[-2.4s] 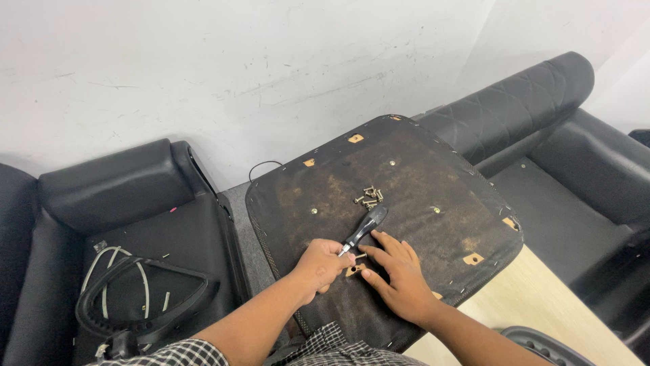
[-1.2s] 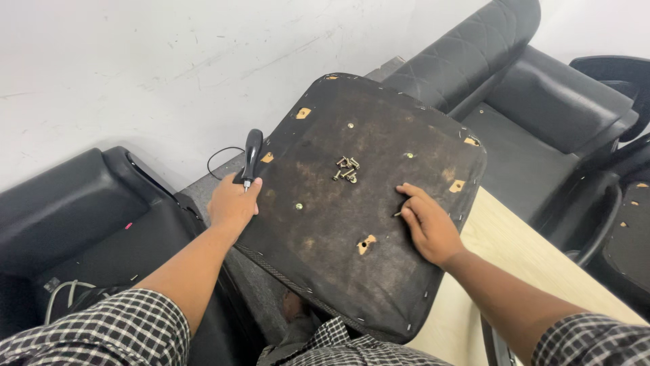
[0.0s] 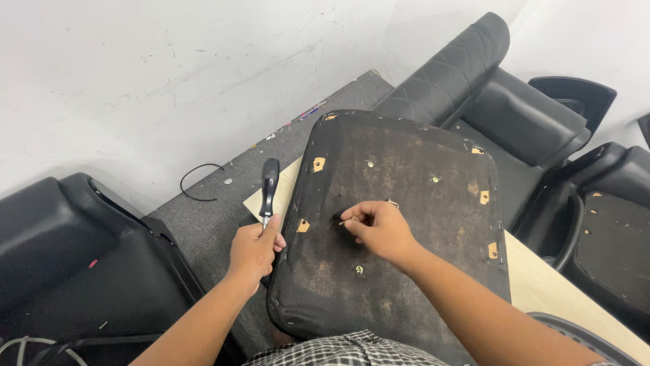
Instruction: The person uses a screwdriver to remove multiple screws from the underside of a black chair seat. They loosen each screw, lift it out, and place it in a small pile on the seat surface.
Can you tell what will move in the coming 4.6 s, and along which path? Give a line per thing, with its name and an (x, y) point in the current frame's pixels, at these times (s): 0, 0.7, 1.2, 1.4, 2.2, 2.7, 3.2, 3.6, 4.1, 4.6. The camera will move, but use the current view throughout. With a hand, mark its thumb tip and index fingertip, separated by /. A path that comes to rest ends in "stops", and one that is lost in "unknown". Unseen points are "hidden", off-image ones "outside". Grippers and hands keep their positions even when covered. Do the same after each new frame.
black-handled screwdriver: (268, 195) (300, 197) (302, 202) (295, 200) (297, 198) (312, 189) (317, 194) (335, 184) (357, 180) (344, 188)
brass screw: (347, 221) (324, 224) (359, 225) (329, 227) (310, 231) (310, 227) stops
left hand: (277, 216)/(281, 245) (300, 225)/(300, 244) (313, 233)/(298, 251) (308, 232)/(289, 254) (311, 238)/(297, 246) (316, 232)/(312, 229) (315, 230)/(311, 228) stops
right hand: (346, 223)/(343, 222) (327, 229)/(326, 221) (356, 228)/(359, 224) (330, 229)/(332, 225) (304, 222)/(310, 223) (303, 224)/(315, 229) (308, 195)/(322, 201) (345, 166)/(347, 173) (354, 177)/(361, 164) (339, 192)/(349, 178)

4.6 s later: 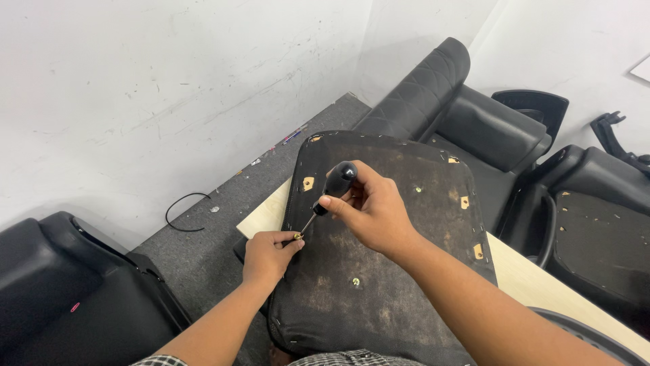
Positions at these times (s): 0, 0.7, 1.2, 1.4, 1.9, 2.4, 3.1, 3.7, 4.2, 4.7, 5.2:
black-handled screwdriver: (327, 197) (316, 203) (315, 205) (314, 205) (310, 205) (295, 207) (281, 217) (278, 216) stops
brass screw: (299, 237) (298, 237) (299, 238) (299, 237) (298, 237) (297, 238) (289, 244) hidden hidden (285, 235) (287, 234)
left hand: (302, 244)/(298, 238) (302, 244)/(298, 237) (303, 245)/(300, 239) (302, 245)/(299, 239) (302, 244)/(298, 237) (302, 245)/(298, 239) (308, 250)/(296, 243) (289, 244)/(295, 240) (315, 251)/(302, 241) stops
right hand: (322, 201)/(331, 188) (309, 211)/(317, 193) (308, 211)/(316, 195) (307, 214)/(313, 197) (301, 214)/(307, 191) (307, 203)/(278, 193) (260, 226)/(288, 208) (283, 221)/(276, 199) (278, 229)/(274, 206) (264, 220)/(268, 200) (262, 218)/(266, 197)

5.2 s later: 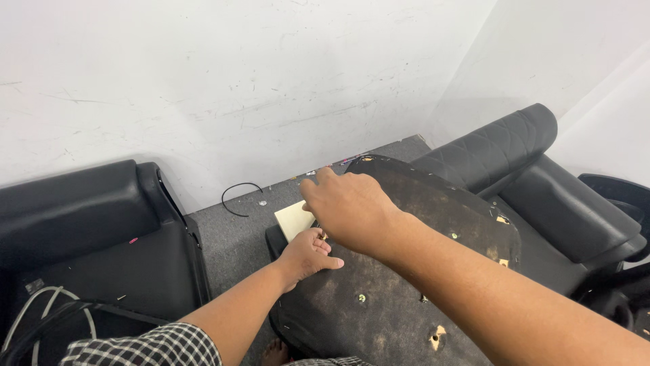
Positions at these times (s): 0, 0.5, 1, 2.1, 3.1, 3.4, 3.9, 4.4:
right hand: (312, 211)/(321, 194) (313, 213)/(319, 197) (322, 217)/(326, 198) (326, 222)/(322, 206) (327, 220)/(325, 204) (323, 214)/(321, 194) (332, 206)/(330, 198) (327, 202)/(330, 195)

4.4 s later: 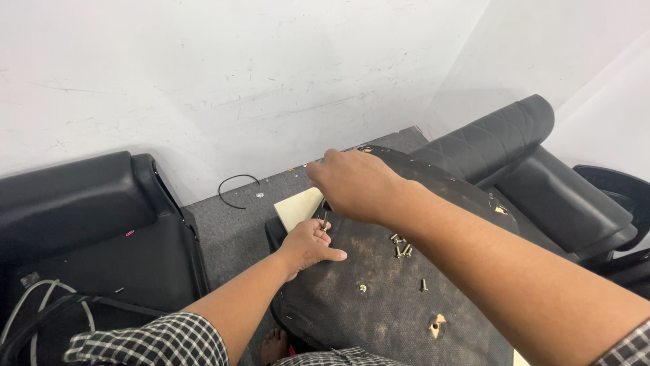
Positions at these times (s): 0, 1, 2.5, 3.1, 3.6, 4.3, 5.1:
left hand: (342, 256)/(327, 228) (341, 254)/(330, 231) (344, 245)/(328, 244) (337, 248)/(330, 242) (337, 244)/(327, 244) (343, 247)/(332, 246) (335, 235)/(330, 242)
right hand: (330, 188)/(332, 182) (348, 188)/(342, 176) (315, 196)/(329, 186) (311, 192)/(334, 183) (325, 200)/(330, 185) (337, 218)/(351, 191) (325, 197)/(329, 187)

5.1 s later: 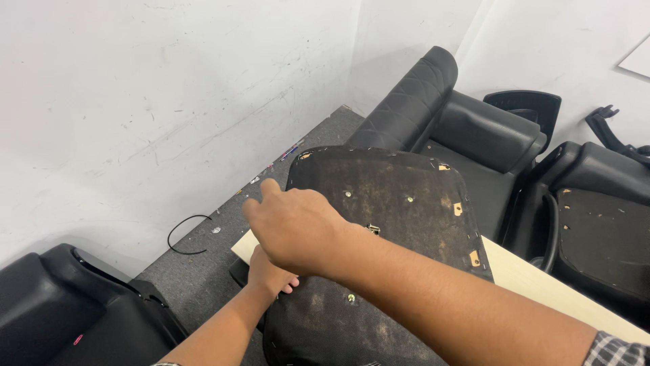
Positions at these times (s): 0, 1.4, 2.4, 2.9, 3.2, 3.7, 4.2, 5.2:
left hand: (300, 253)/(297, 262) (304, 252)/(297, 269) (301, 248)/(297, 265) (306, 247)/(294, 263) (307, 248)/(297, 261) (309, 252)/(300, 266) (322, 268)/(303, 267) (318, 273)/(301, 271)
right hand: (269, 231)/(270, 217) (268, 234)/(282, 220) (282, 238)/(283, 217) (286, 241)/(292, 225) (275, 233)/(294, 222) (283, 250)/(285, 224) (272, 239)/(278, 226) (289, 243)/(287, 218)

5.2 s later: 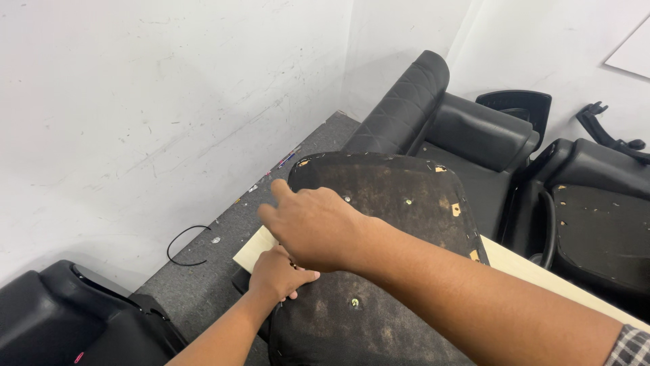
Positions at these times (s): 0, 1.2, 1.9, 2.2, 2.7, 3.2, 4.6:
left hand: (319, 275)/(302, 273) (317, 267)/(304, 273) (309, 255)/(302, 271) (307, 255)/(306, 263) (310, 271)/(305, 270) (303, 262)/(301, 258) (302, 259)/(300, 256)
right hand: (290, 246)/(287, 222) (287, 237)/(291, 212) (277, 238)/(287, 229) (276, 240)/(281, 226) (280, 244)/(278, 224) (287, 225)/(271, 202) (287, 235)/(299, 220)

